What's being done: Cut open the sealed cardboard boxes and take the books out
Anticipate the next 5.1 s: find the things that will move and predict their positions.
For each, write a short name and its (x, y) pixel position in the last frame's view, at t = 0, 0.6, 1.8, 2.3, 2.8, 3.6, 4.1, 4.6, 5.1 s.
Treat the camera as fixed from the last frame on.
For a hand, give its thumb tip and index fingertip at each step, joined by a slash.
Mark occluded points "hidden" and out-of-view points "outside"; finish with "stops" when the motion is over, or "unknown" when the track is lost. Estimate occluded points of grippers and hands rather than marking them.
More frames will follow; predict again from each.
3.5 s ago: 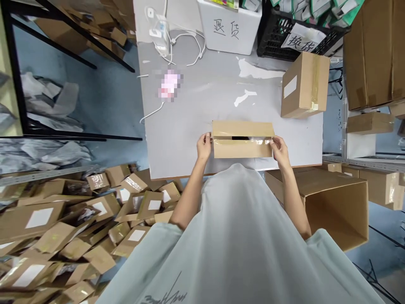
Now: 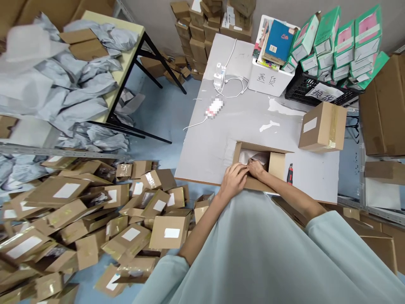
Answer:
small cardboard box with book packing: (259, 167) (277, 154) stops
book with illustrated cover: hidden (276, 153) (265, 154) (259, 148) (274, 153) (256, 143) (270, 154) (269, 156) (286, 167)
left hand: (245, 175)/(250, 169) (267, 159)/(264, 155) (262, 162)/(257, 161) (262, 158)/(257, 158) (267, 162)/(261, 150) (266, 157)/(265, 154) (265, 159)/(259, 148) (268, 165)/(266, 162) (289, 185)/(295, 185)
right hand: (246, 173)/(247, 168) (294, 163)/(290, 166) (284, 164)/(272, 159) (280, 160)/(277, 151) (291, 159)/(282, 163) (277, 162)/(276, 150) (288, 160)/(278, 157) (282, 158)/(274, 155) (294, 150)/(271, 155)

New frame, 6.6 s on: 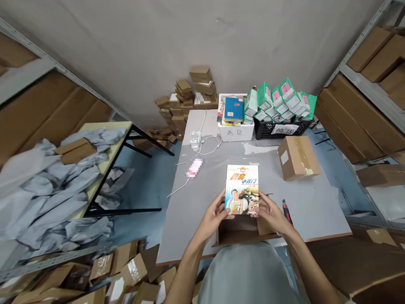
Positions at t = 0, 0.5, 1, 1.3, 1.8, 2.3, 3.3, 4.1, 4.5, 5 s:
small cardboard box with book packing: (246, 230) (246, 230) (246, 230) (246, 215) (197, 269) outside hidden hidden hidden hidden
book with illustrated cover: (242, 189) (234, 100) (233, 107) (233, 107) (233, 107) (233, 107) (233, 107) hidden hidden hidden
left hand: (231, 205)/(228, 186) (221, 116)/(215, 108) (208, 199)/(209, 205) (217, 221)/(220, 227) unknown
right hand: (255, 206)/(251, 189) (243, 118)/(246, 117) (277, 200)/(276, 201) (269, 221)/(264, 210) (231, 249)/(228, 233) outside unknown

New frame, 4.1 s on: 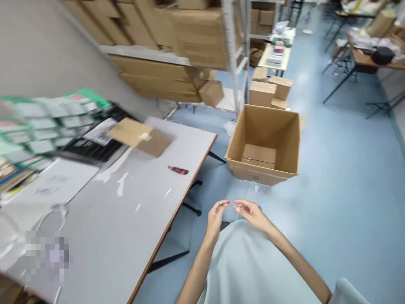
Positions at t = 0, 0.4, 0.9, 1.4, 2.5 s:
left hand: (227, 203)/(227, 203) (302, 181)/(299, 183) (347, 148)/(345, 149) (351, 119)/(347, 122) (317, 85)/(315, 89)
right hand: (235, 209)/(231, 203) (313, 187)/(307, 185) (364, 152)/(357, 154) (368, 123)/(359, 127) (332, 79)/(327, 84)

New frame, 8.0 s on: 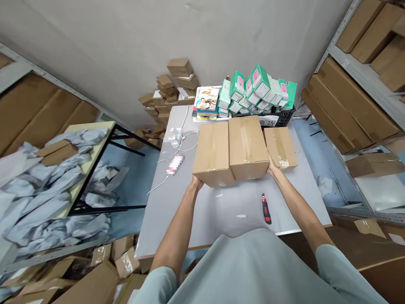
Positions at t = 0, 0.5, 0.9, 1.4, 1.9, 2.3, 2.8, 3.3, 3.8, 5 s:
small taped cardboard box with white label: (280, 148) (280, 148) (280, 148) (281, 148) (282, 149) (287, 176) (283, 180) (281, 189) (225, 217) (215, 215)
right hand: (266, 145)/(257, 151) (264, 144)/(256, 149) (260, 163)/(262, 157) (272, 164)/(289, 156) (274, 163)/(289, 159) (286, 191)/(293, 185) (298, 161)/(303, 158) (307, 188)/(310, 176) (256, 229)/(259, 213) (238, 217)/(241, 212)

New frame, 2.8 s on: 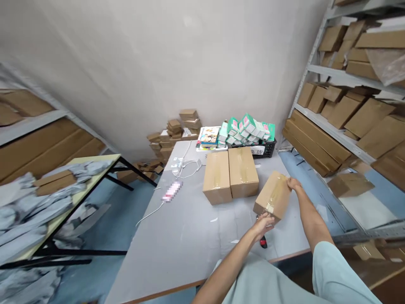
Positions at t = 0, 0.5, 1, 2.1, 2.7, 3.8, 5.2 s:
small taped cardboard box with white label: (273, 196) (268, 197) (222, 229) (211, 237) (215, 240) (215, 243) (215, 239)
left hand: (276, 221)/(271, 217) (247, 229)/(250, 226) (188, 258)/(185, 248) (173, 259)/(187, 256) (181, 265)/(192, 264) (172, 261)/(186, 258) unknown
right hand: (283, 179)/(287, 177) (284, 190)/(287, 182) (249, 235)/(252, 225) (234, 235)/(237, 234) (241, 237)/(244, 235) unknown

